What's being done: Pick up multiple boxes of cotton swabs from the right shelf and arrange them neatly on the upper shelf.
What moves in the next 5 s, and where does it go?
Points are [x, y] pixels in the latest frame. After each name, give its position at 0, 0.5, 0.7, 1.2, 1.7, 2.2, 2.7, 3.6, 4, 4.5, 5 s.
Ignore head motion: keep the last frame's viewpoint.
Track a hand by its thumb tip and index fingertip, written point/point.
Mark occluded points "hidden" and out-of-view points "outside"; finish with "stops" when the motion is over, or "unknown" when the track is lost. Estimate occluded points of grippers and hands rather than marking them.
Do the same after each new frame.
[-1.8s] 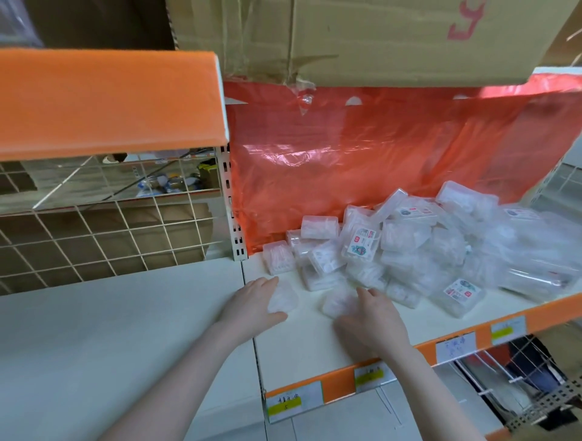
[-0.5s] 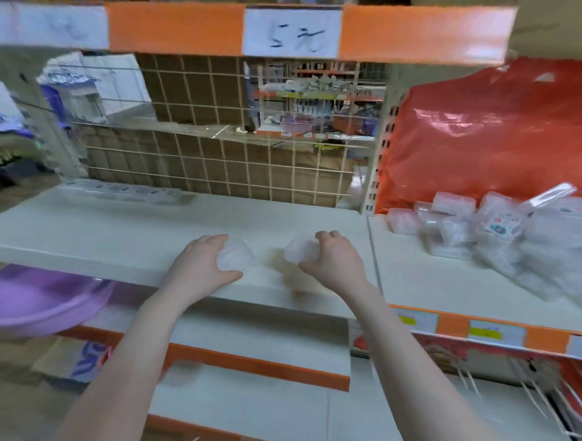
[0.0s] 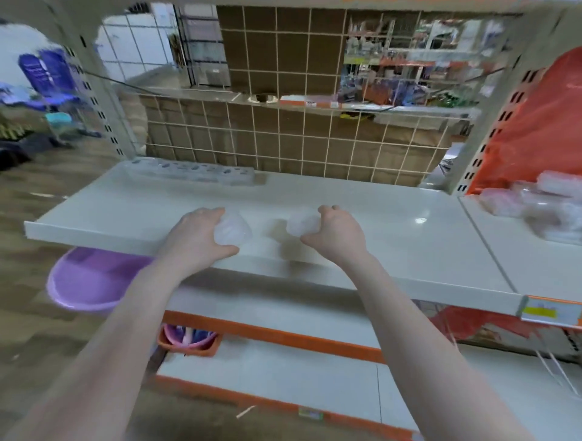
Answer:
clear cotton swab box: [232, 229] [223, 205] [225, 202] [220, 194] [218, 191] [220, 196] [213, 198] [201, 203] stops
clear cotton swab box: [304, 225] [283, 196] [278, 193] [275, 185] [274, 173] [292, 191] [280, 196] [278, 184] [276, 185] [272, 176] [265, 177]
left hand: [235, 247]/[221, 206] [230, 219]/[216, 187] [227, 213]/[215, 185] [221, 204]/[214, 178] [218, 202]/[212, 178] [223, 205]/[216, 178] [215, 209]/[207, 181] [204, 209]/[196, 182] [206, 209]/[199, 182] [203, 209]/[196, 182] [206, 210]/[200, 183]
right hand: [304, 230]/[320, 216] [286, 199]/[296, 191] [284, 198]/[290, 190] [277, 195]/[280, 182] [266, 177]/[276, 157] [296, 202]/[303, 177] [278, 212]/[286, 184] [260, 191]/[280, 180] [277, 200]/[271, 172] [269, 183]/[274, 173] [262, 181]/[270, 172]

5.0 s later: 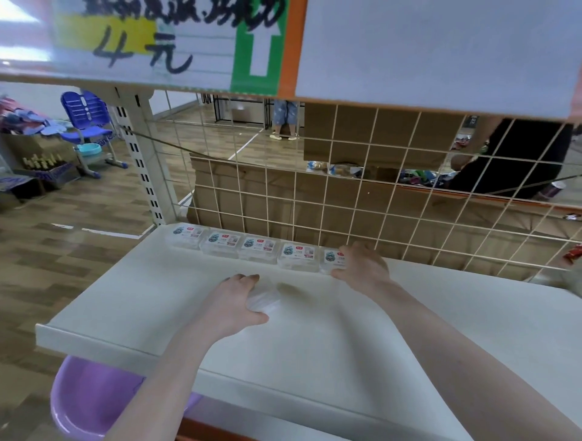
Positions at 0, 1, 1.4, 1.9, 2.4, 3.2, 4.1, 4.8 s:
clear cotton swab box: [263, 299] [336, 306] [372, 322] [398, 325] [384, 312] [386, 321] [387, 323] [394, 272]
left hand: [267, 311]/[258, 269] [339, 323]/[335, 277] [379, 341]/[375, 291] [404, 333]/[395, 324] [387, 296]/[388, 281] [369, 333]/[413, 301] [384, 339]/[397, 290] [410, 291]/[401, 258]
right hand: [332, 267]/[340, 253] [433, 303]/[436, 293] [449, 317]/[447, 304] [452, 322]/[449, 308] [454, 320]/[450, 306] stops

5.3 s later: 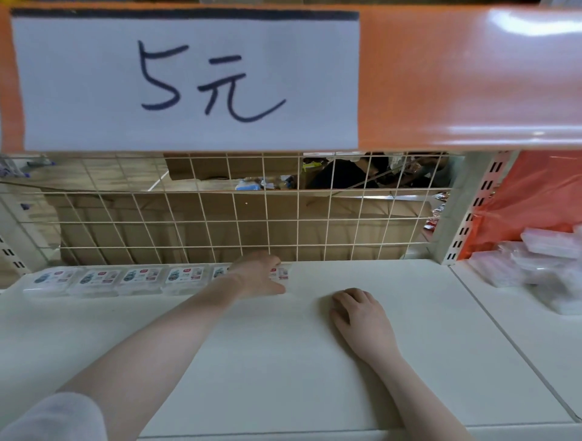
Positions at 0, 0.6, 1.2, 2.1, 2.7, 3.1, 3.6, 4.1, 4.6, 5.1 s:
left hand: [284, 287]/[277, 267] [270, 293]/[269, 267] [269, 292]/[268, 261] [242, 350]/[241, 313] [417, 370]/[404, 324] outside outside outside outside outside
right hand: [333, 305]/[332, 295] [332, 305]/[331, 293] [335, 306]/[333, 296] [375, 365]/[388, 343] outside outside outside outside outside outside

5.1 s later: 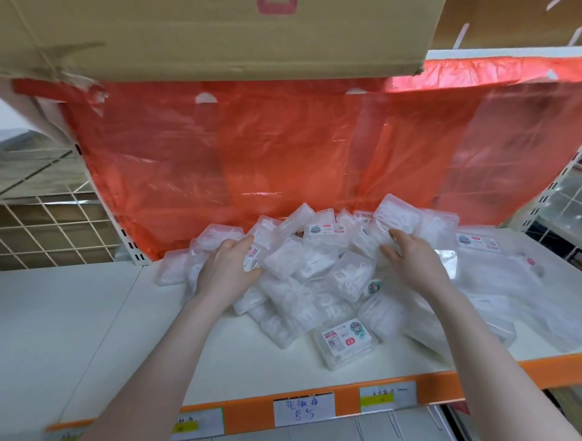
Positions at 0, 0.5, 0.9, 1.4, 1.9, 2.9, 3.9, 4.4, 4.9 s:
clear cotton swab box: [248, 257] [245, 257] [241, 255] [225, 279] [140, 323] outside outside outside outside
clear cotton swab box: [377, 238] [378, 237] [376, 237] [354, 248] [252, 284] outside outside outside outside
left hand: [260, 265]/[251, 232] [261, 267]/[242, 245] [257, 265]/[238, 256] [237, 296]/[227, 279] [141, 346]/[139, 306] outside outside outside outside
right hand: [384, 247]/[392, 238] [380, 244]/[383, 230] [371, 256]/[380, 227] [355, 267]/[361, 234] [255, 304]/[261, 265] outside outside outside outside

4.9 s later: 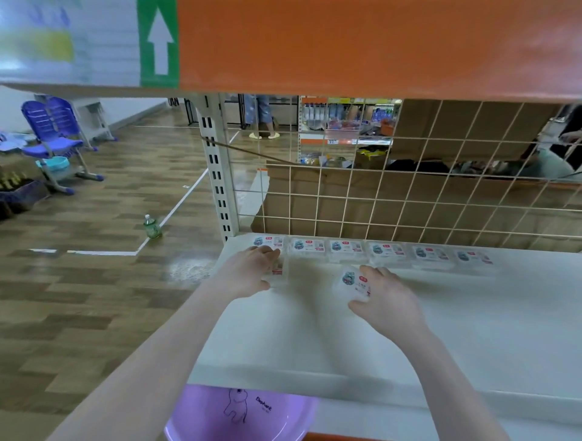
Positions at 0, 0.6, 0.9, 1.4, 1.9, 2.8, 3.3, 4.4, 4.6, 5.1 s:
clear cotton swab box: [354, 283] [352, 277] [351, 276] [343, 272] [313, 269] [306, 265] stops
left hand: [268, 280]/[276, 252] [273, 276]/[281, 260] [272, 275]/[284, 255] [263, 279]/[261, 248] [258, 297]/[243, 273] [256, 297]/[241, 274] [256, 298]/[241, 276] [257, 301]/[248, 282] [280, 307]/[267, 283] [450, 342]/[425, 307]
right hand: [353, 296]/[359, 268] [351, 288]/[358, 262] [349, 286]/[355, 259] [341, 282]/[346, 253] [317, 278]/[317, 254] [310, 274]/[306, 253] [299, 272]/[299, 252] [337, 289]/[341, 273] [382, 305]/[389, 288] outside

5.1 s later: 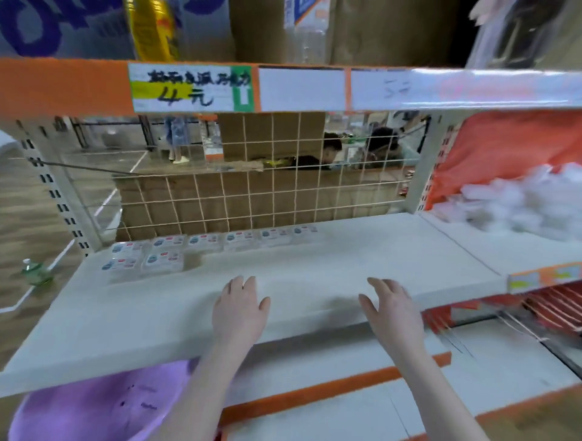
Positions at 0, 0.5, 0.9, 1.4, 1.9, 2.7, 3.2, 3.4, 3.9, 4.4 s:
clear cotton swab box: hidden [496, 213] [496, 213] [496, 213] [496, 213] [496, 213] [498, 215] [497, 216] [497, 217] [501, 224]
clear cotton swab box: hidden hidden [568, 201] [568, 201] [568, 201] [563, 197] [568, 197] [568, 198] [567, 198] outside
left hand: [266, 290]/[253, 270] [444, 285]/[427, 264] [511, 252]/[495, 238] [523, 221]/[508, 211] [530, 219]/[510, 210] [519, 210]/[497, 198] [512, 214]/[492, 202] [512, 214]/[492, 206] [518, 215]/[499, 200] [527, 225]/[502, 203]
right hand: [363, 292]/[371, 277] [547, 324]/[553, 317] outside outside [571, 199]/[575, 193] [553, 196]/[564, 199] [563, 202]/[572, 201] [563, 203]/[573, 202] [559, 202]/[573, 200] outside/[581, 197]

